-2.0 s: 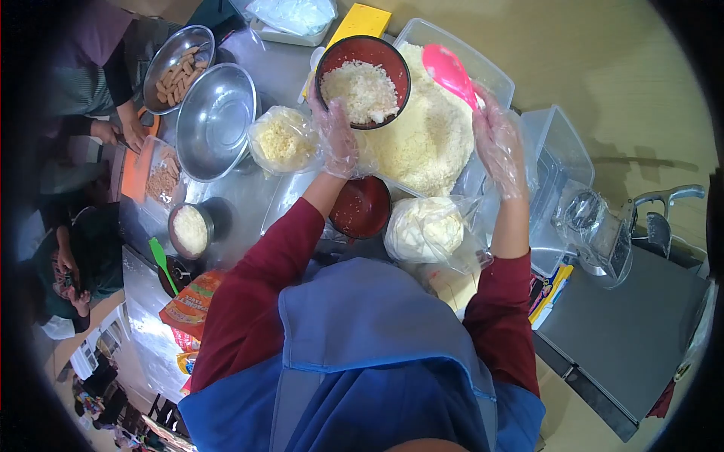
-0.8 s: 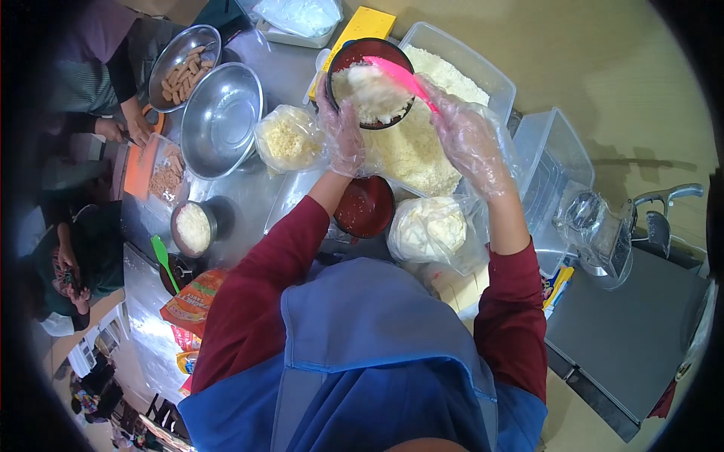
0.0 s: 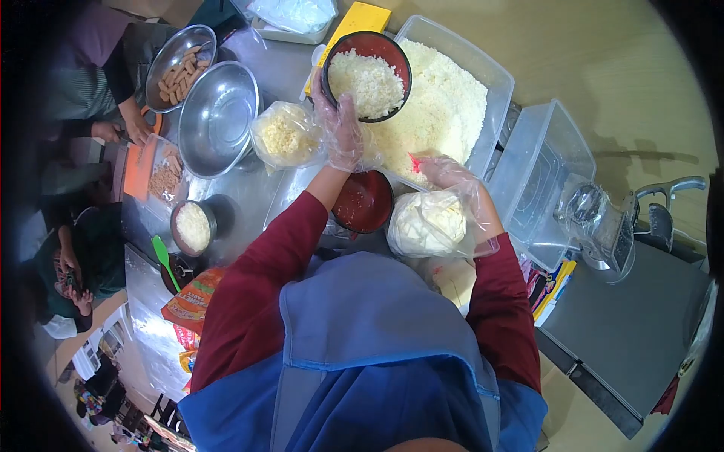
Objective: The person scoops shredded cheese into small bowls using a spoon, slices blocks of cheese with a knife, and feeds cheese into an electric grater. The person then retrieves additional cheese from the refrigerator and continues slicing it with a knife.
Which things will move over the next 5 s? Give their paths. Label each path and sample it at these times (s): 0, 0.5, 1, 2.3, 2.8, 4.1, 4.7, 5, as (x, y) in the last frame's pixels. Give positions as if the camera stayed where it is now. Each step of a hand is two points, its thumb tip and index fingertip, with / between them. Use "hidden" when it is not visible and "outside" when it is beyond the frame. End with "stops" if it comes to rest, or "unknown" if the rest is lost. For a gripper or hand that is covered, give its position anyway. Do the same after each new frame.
red and black bowl: (366, 76) (394, 98) (392, 110) (400, 127) (371, 138) (235, 197) stops
pink plastic spoon: (416, 164) (477, 112) (468, 83) (461, 115) (456, 122) (444, 129) (420, 132) (416, 84)
left hand: (346, 94)/(321, 71) (355, 81)/(371, 85) (351, 102)/(358, 95) (355, 120)/(375, 111) (327, 139)/(358, 126) (224, 214)/(232, 206) (340, 193)/(327, 173) (330, 200)/(329, 180)
right hand: (422, 166)/(414, 159) (495, 141)/(486, 125) (492, 131)/(489, 98) (489, 155)/(486, 124) (491, 170)/(486, 138) (462, 154)/(460, 128) (447, 149)/(439, 133) (437, 108)/(429, 92)

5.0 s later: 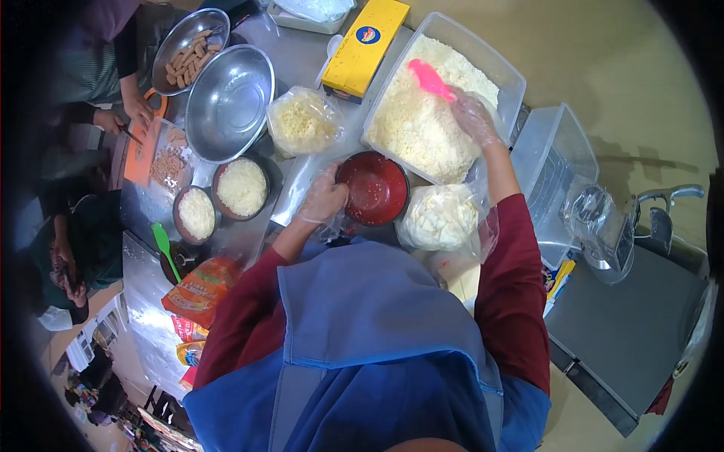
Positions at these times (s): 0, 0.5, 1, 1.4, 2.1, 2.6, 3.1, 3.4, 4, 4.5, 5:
red and black bowl: (371, 188) (354, 181) (372, 68) (433, 75) (389, 60) (394, 62) stops
pink plastic spoon: (432, 79) (435, 106) (447, 137) (465, 79) (431, 140) (459, 138) (460, 57) (453, 132) (452, 149) (435, 60) (445, 107)
left hand: (343, 189)/(342, 169) (311, 175)/(314, 153) (354, 83)/(332, 54) (409, 78)/(388, 48) (360, 70)/(352, 58) (374, 75)/(350, 53) stops
right hand: (452, 104)/(445, 88) (451, 119)/(447, 104) (461, 144)/(455, 144) (494, 118)/(491, 89) (446, 151)/(440, 140) (479, 150)/(473, 143) (492, 105)/(489, 69) (475, 153)/(471, 140) (467, 159)/(463, 153) (466, 96)/(460, 67) (460, 125)/(458, 108)

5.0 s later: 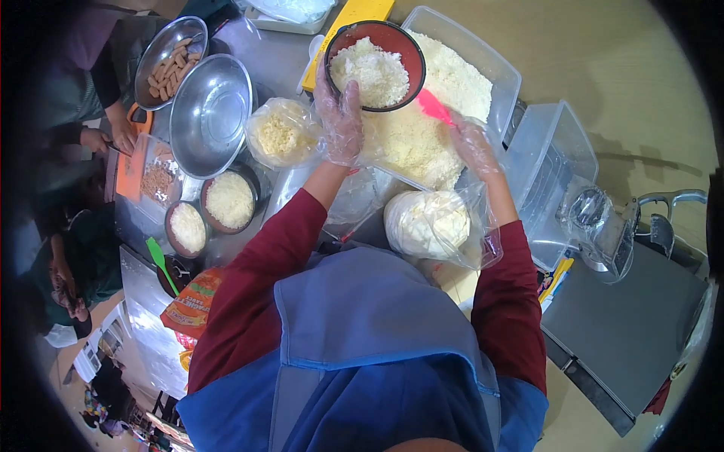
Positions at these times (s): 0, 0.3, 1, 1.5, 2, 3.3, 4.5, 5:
red and black bowl: (374, 66) (374, 66) (407, 97) (397, 88) (323, 56) (397, 96) (312, 198) (322, 184)
pink plastic spoon: (434, 107) (405, 135) (487, 110) (470, 82) (412, 109) (474, 102) (434, 140) (434, 140)
left hand: (357, 82)/(328, 57) (358, 82)/(327, 57) (382, 93)/(370, 71) (360, 89)/(356, 70) (279, 67)/(281, 51) (364, 119)/(355, 87) (288, 213)/(279, 190) (303, 192)/(300, 184)
right hand: (451, 126)/(448, 107) (418, 142)/(413, 128) (504, 144)/(497, 125) (499, 135)/(496, 101) (432, 124)/(423, 106) (513, 149)/(506, 116) (472, 157)/(473, 143) (524, 280)/(533, 258)

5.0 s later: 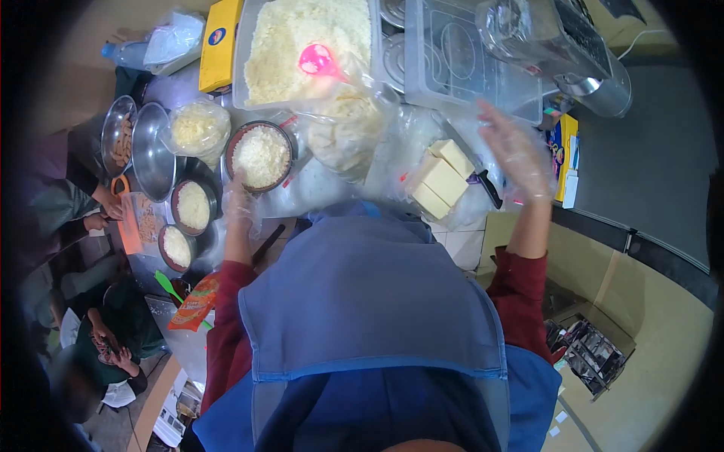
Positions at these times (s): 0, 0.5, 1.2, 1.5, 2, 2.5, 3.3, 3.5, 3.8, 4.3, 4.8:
black-handled knife: (483, 181) (472, 164) (462, 148) (478, 155) (471, 162) (465, 167) (478, 186) (471, 185) (474, 185) (455, 180) (460, 192)
large cheese block: (439, 179) (442, 183) (447, 184) (447, 181) (445, 175) (444, 174) (456, 179) stops
left hand: (239, 169)/(242, 165) (266, 192)/(242, 191) (436, 216)/(477, 167) (448, 215)/(468, 158) (428, 160)/(403, 137) (419, 147)/(426, 141) (441, 135)/(444, 131) (443, 139)/(440, 129) (444, 151)/(447, 144) (443, 144)/(438, 128) (480, 133)/(482, 131)
right hand: (481, 130)/(481, 103) (462, 177)/(450, 140) (491, 193)/(485, 166) (498, 199)/(501, 169) (485, 204)/(487, 197) (477, 203)/(480, 195) (477, 230)/(483, 228) (473, 229)/(478, 227) (475, 233)/(480, 232) (462, 230)/(466, 230) (457, 232)/(462, 232)

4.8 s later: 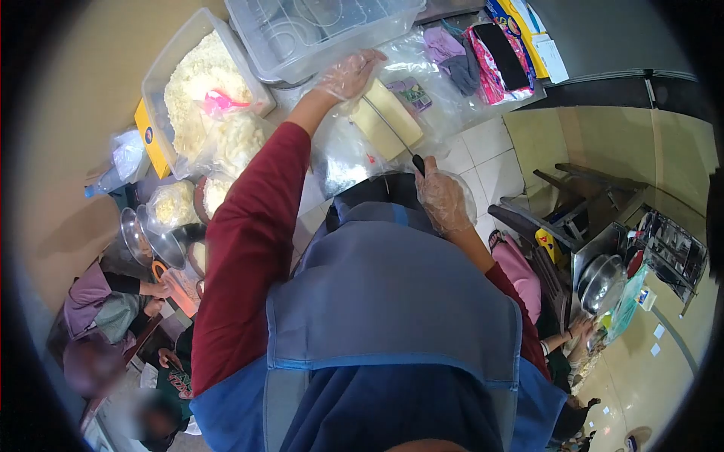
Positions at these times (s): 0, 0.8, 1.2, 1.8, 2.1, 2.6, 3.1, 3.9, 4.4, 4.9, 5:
black-handled knife: (394, 131) (394, 135) (395, 133) (412, 155) (398, 136) (389, 128) (421, 100) (419, 93) stops
left hand: (374, 60)/(382, 56) (384, 66)/(393, 65) (379, 67)/(390, 60) (372, 70)/(390, 55) (375, 72)/(388, 55) (374, 103)/(338, 81) (380, 91)/(359, 65) unknown
right hand: (419, 173)/(427, 170) (412, 172)/(422, 165) (414, 169)/(424, 164) (411, 166)/(422, 165) (411, 166)/(422, 162) (415, 171)/(426, 165) (448, 128)/(458, 117) outside unknown

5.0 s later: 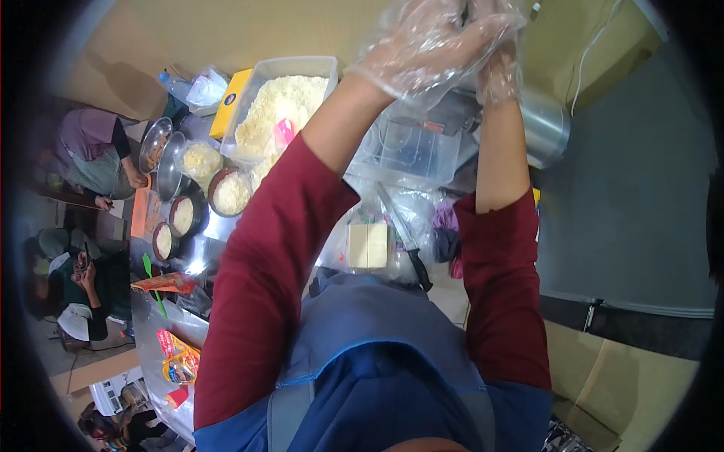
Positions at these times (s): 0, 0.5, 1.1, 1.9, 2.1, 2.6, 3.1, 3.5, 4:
grater's metal pusher lever: (463, 4) (463, 31) (461, 67) (450, 67) (442, 72) (441, 79) (439, 86) (438, 91) (431, 77)
left hand: (501, 21)/outside (514, 29)/(495, 10) (400, 105)/(393, 72) (388, 160)/(399, 143) (414, 90)/(407, 59) (486, 76)/(482, 61) (473, 92)/(477, 79) (395, 191)/(393, 160) (388, 244)/(384, 215)
right hand: outside (466, 9)/(452, 9) (463, 17)/(450, 40) (458, 40)/(451, 60) (456, 47)/(446, 58) (463, 68)/(450, 55) (471, 92)/(451, 67) (443, 89)/(435, 101) (439, 96)/(428, 99)

